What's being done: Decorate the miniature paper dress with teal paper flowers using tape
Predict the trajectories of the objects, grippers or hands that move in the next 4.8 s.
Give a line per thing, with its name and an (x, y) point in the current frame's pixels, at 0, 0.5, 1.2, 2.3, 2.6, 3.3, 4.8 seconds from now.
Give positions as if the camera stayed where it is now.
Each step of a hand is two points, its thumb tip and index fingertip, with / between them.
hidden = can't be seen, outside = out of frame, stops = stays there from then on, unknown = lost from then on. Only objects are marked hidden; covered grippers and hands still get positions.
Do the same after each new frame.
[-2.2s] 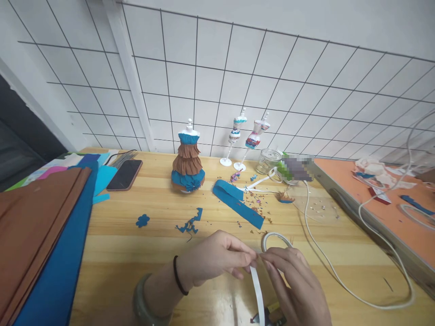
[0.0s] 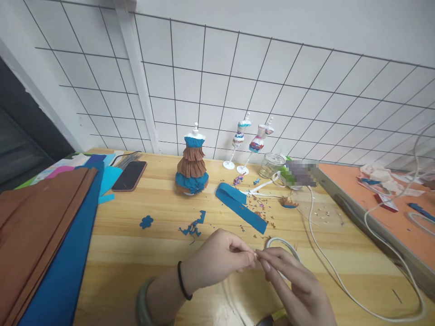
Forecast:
miniature brown and teal paper dress on mannequin: (192, 166) (192, 166) (192, 166) (192, 166) (192, 166) (192, 166) (209, 207)
white double-sided tape strip: (229, 299) (226, 302) (225, 304) (217, 294) (215, 289) (225, 247) hidden
left hand: (255, 259)/(260, 271) (255, 259)/(260, 270) (251, 256)/(260, 266) (243, 249)/(249, 266) (237, 239)/(243, 254) (192, 158)/(177, 136) (220, 171)/(209, 148)
right hand: (267, 270)/(253, 255) (263, 268)/(253, 258) (262, 261)/(255, 258) (251, 247)/(249, 252) (252, 239)/(250, 251) (227, 200)/(221, 194) (247, 215)/(240, 195)

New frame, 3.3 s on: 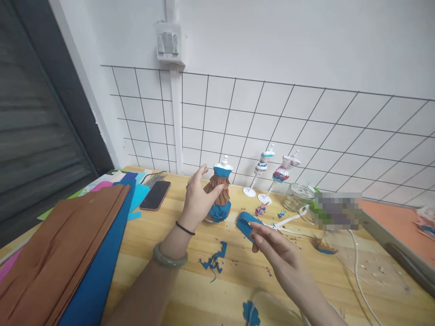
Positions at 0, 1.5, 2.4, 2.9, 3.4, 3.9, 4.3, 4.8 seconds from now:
miniature brown and teal paper dress on mannequin: (219, 193) (238, 242) (254, 260) (258, 263) (258, 264) (254, 264) (250, 263) (245, 266)
left hand: (220, 186)/(207, 165) (251, 204)/(238, 179) (273, 225)/(256, 190) (270, 221)/(260, 197) (275, 224)/(263, 196) (276, 229)/(259, 196) (272, 226)/(264, 199) (263, 228)/(274, 210)
right hand: (257, 236)/(249, 227) (284, 259)/(276, 236) (292, 259)/(284, 227) (293, 263)/(282, 231) (292, 262)/(280, 231) (295, 262)/(284, 231) (294, 262)/(281, 230) (291, 260)/(273, 229)

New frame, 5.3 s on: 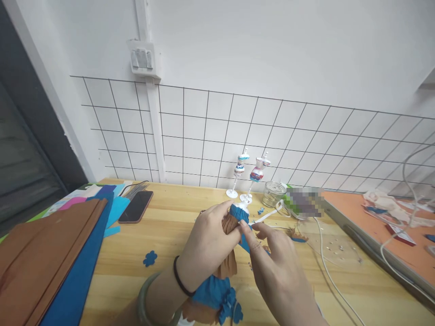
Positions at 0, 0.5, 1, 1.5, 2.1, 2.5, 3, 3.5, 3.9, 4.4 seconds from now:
miniature brown and teal paper dress on mannequin: (222, 264) (222, 264) (223, 268) (224, 268) (224, 268) (224, 269) (222, 271) (226, 271) (227, 270) (230, 269)
left hand: (236, 225)/(242, 212) (236, 226)/(242, 213) (235, 225)/(240, 213) (238, 225)/(241, 220) (238, 226)/(241, 220) (236, 227)/(239, 220) (235, 228)/(238, 221) (239, 229)/(242, 221) (238, 229)/(246, 212) (241, 226)/(254, 223)

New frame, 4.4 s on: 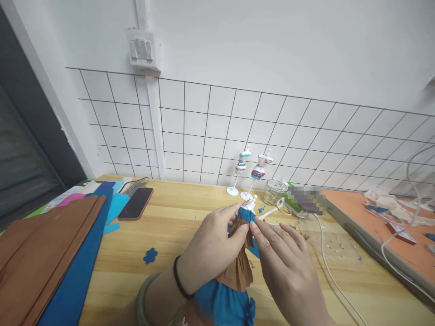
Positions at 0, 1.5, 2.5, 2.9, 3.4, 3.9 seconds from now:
miniature brown and teal paper dress on mannequin: (233, 269) (240, 270) (221, 246) (143, 192) (170, 207) (195, 223)
teal paper flower: (238, 309) (238, 309) (238, 309) (238, 309) (235, 308) (270, 292)
white double-sided tape strip: hidden hidden (233, 325) (233, 325) (233, 325) (263, 325)
left hand: (244, 224)/(258, 221) (252, 232)/(256, 208) (226, 207)/(208, 174) (143, 170)/(98, 132) (176, 182)/(156, 145) (202, 195)/(189, 157)
right hand: (269, 248)/(249, 226) (267, 239)/(265, 221) (266, 240)/(264, 219) (226, 252)/(220, 248) (250, 312)/(254, 325) (286, 292)/(283, 304)

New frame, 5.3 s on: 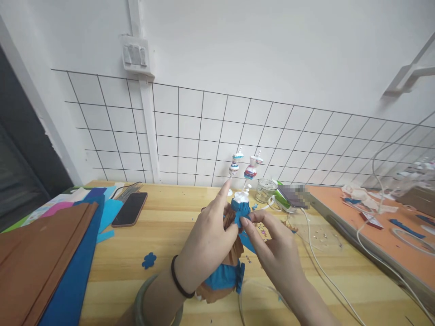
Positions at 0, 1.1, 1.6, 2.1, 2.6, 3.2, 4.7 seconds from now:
miniature brown and teal paper dress on mannequin: (228, 249) (228, 251) (229, 252) (223, 245) (223, 238) (227, 238) (194, 206)
teal paper flower: (241, 214) (241, 212) (242, 212) (234, 205) (235, 203) (239, 205) (194, 183)
left hand: (233, 221)/(230, 180) (234, 219)/(229, 180) (233, 219)/(230, 180) (227, 212)/(216, 175) (228, 212)/(219, 173) (230, 213)/(225, 175) (193, 189)/(179, 166)
right hand: (247, 222)/(247, 228) (246, 217)/(248, 227) (246, 217)/(253, 221) (245, 220)/(246, 217) (241, 211)/(250, 198) (241, 210)/(253, 192) (276, 286)/(270, 270)

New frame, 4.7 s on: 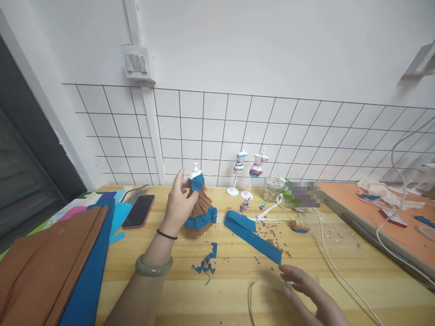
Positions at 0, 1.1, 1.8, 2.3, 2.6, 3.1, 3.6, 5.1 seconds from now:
white double-sided tape strip: (251, 303) (251, 303) (251, 303) outside (257, 316) outside (230, 296) (227, 315)
left hand: (197, 190)/(183, 168) (208, 197)/(194, 170) (222, 201)/(222, 223) (294, 316)/outside (251, 299)/outside (245, 313)/(237, 298) (239, 313)/(234, 315) outside
right hand: (287, 287)/(280, 270) (337, 274)/(332, 265) outside outside outside outside (262, 289)/(252, 286) (261, 291)/(264, 304)

